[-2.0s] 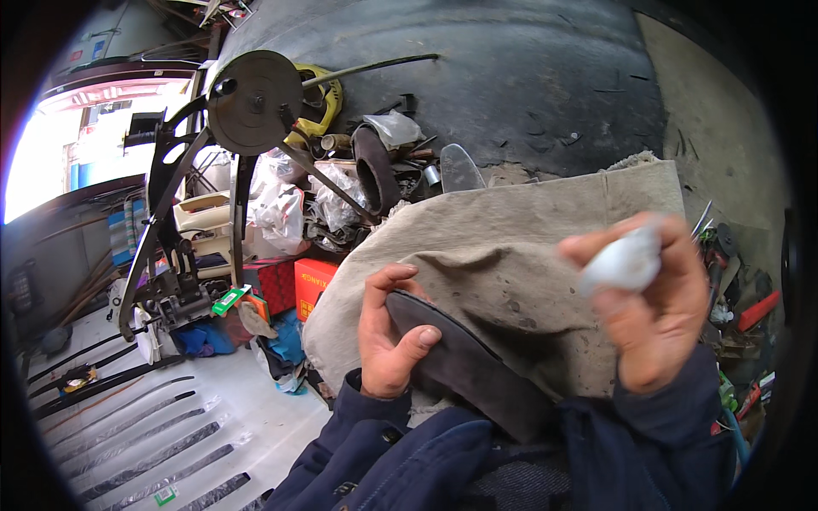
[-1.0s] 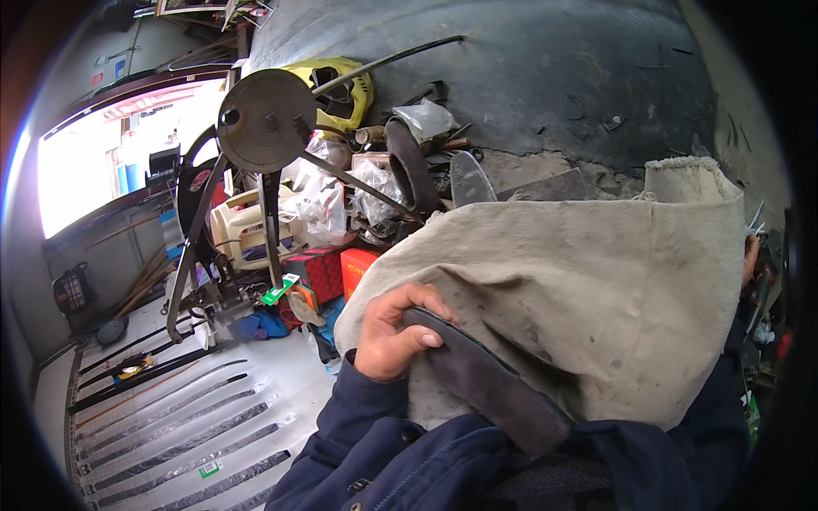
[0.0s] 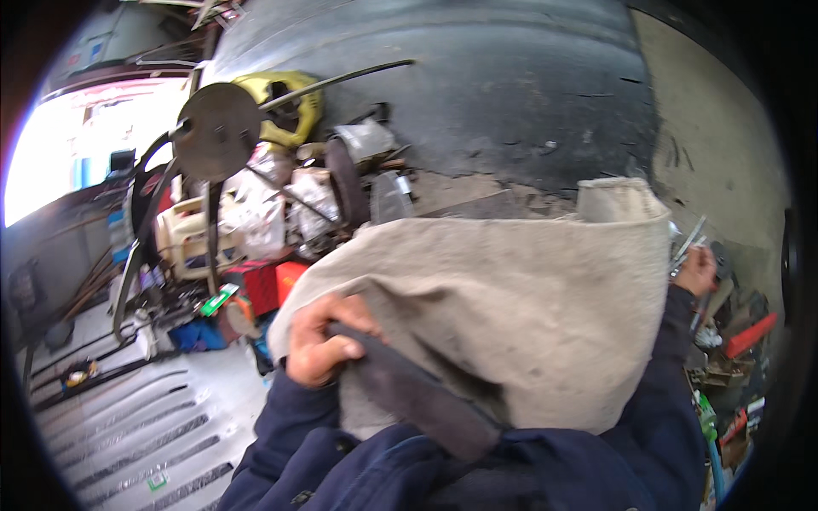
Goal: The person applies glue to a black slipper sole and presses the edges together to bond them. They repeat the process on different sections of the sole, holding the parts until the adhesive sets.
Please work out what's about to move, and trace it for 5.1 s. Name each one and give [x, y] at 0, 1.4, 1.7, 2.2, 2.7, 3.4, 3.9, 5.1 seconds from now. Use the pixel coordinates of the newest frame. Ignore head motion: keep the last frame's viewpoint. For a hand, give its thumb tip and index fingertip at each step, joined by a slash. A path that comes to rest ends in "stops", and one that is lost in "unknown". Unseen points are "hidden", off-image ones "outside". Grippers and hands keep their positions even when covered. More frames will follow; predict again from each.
black slipper: [415, 391] [386, 358] [383, 359] [385, 354] stops
left hand: [357, 350]/[360, 329] [374, 340]/[373, 320] [374, 340]/[373, 321] [364, 337]/[363, 319] [362, 336]/[363, 318] [368, 331]/[370, 313] [378, 328]/[375, 309] [380, 322]/[384, 304]
right hand: [696, 243]/[704, 243] [378, 351]/[391, 332] [377, 352]/[390, 334] [370, 360]/[396, 334] [364, 345]/[381, 327] [373, 338]/[380, 320] [381, 333]/[386, 319] [384, 334]/[387, 311]

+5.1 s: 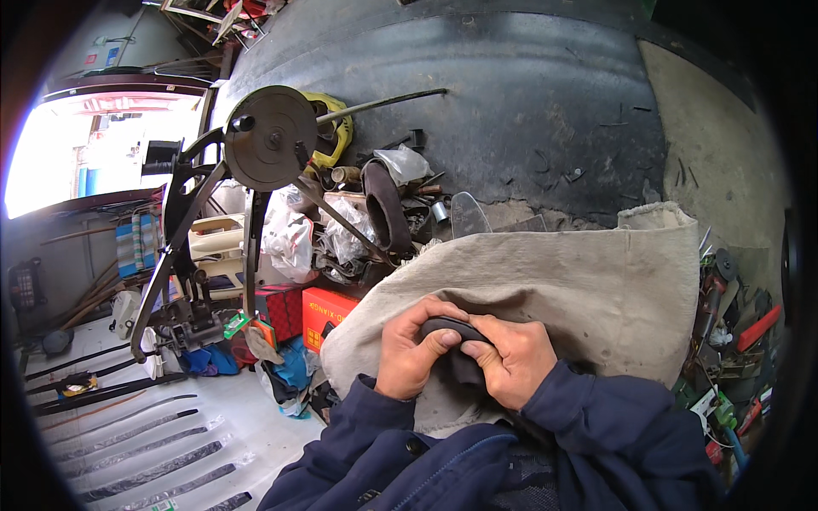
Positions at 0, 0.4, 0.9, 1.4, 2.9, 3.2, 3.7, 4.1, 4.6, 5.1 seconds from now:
black slipper: [465, 362] [462, 360] [454, 360] [449, 353] [476, 365] stops
left hand: [459, 336]/[460, 318] [458, 332]/[458, 319] [449, 329]/[448, 318] [445, 323]/[439, 313] [459, 304]/[459, 297] stops
right hand: [465, 346]/[466, 324] [462, 344]/[466, 327] [456, 340]/[458, 325] [449, 331]/[465, 319] [464, 320]/[480, 310] stops

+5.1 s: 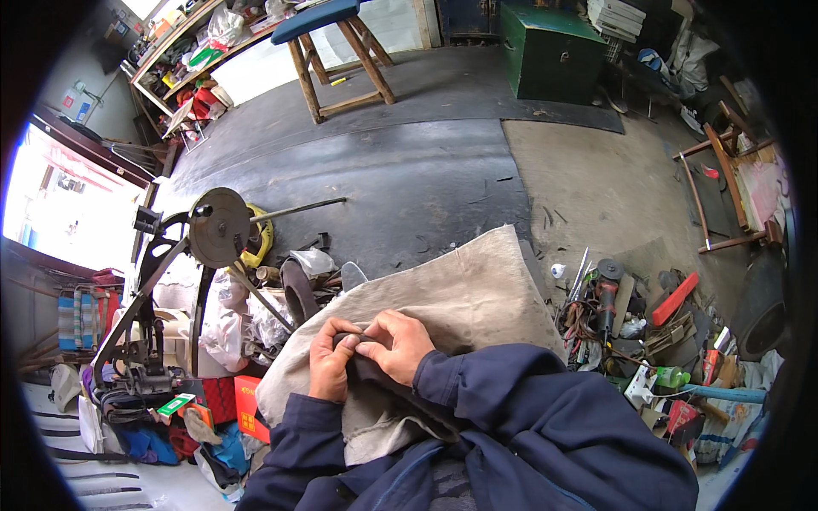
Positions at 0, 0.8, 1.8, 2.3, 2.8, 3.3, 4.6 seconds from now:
black slipper: [380, 382] [382, 384] [381, 385] [375, 374] [374, 366] stops
right hand: [361, 346]/[374, 338] [362, 347]/[374, 340] [366, 359]/[379, 347] stops

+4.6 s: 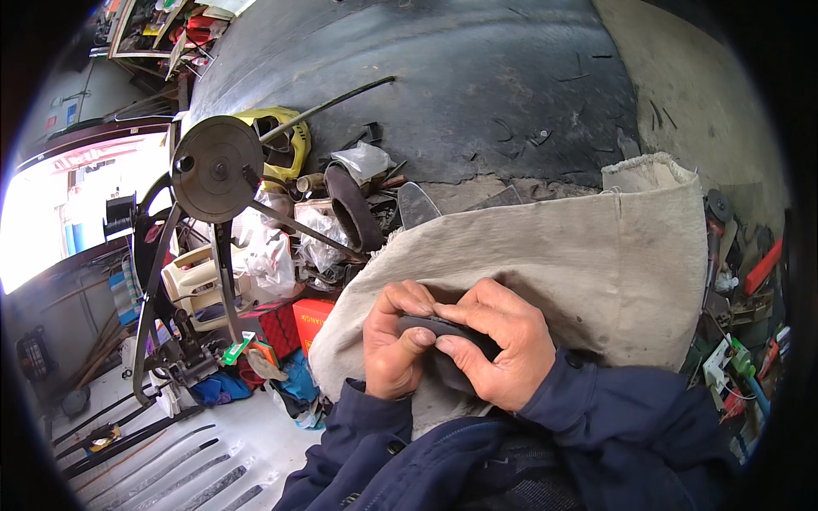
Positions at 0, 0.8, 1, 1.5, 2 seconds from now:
black slipper: [454, 360] [454, 360] [451, 353] [443, 353] [441, 346]
left hand: [434, 335]/[419, 315] [439, 328]/[425, 309] [434, 322]/[421, 304] [426, 317]/[413, 296] [422, 306]/[411, 289]
right hand: [448, 346]/[443, 313] [453, 333]/[456, 316] [449, 326]/[455, 312] [440, 323]/[453, 313] [438, 317]/[448, 304]

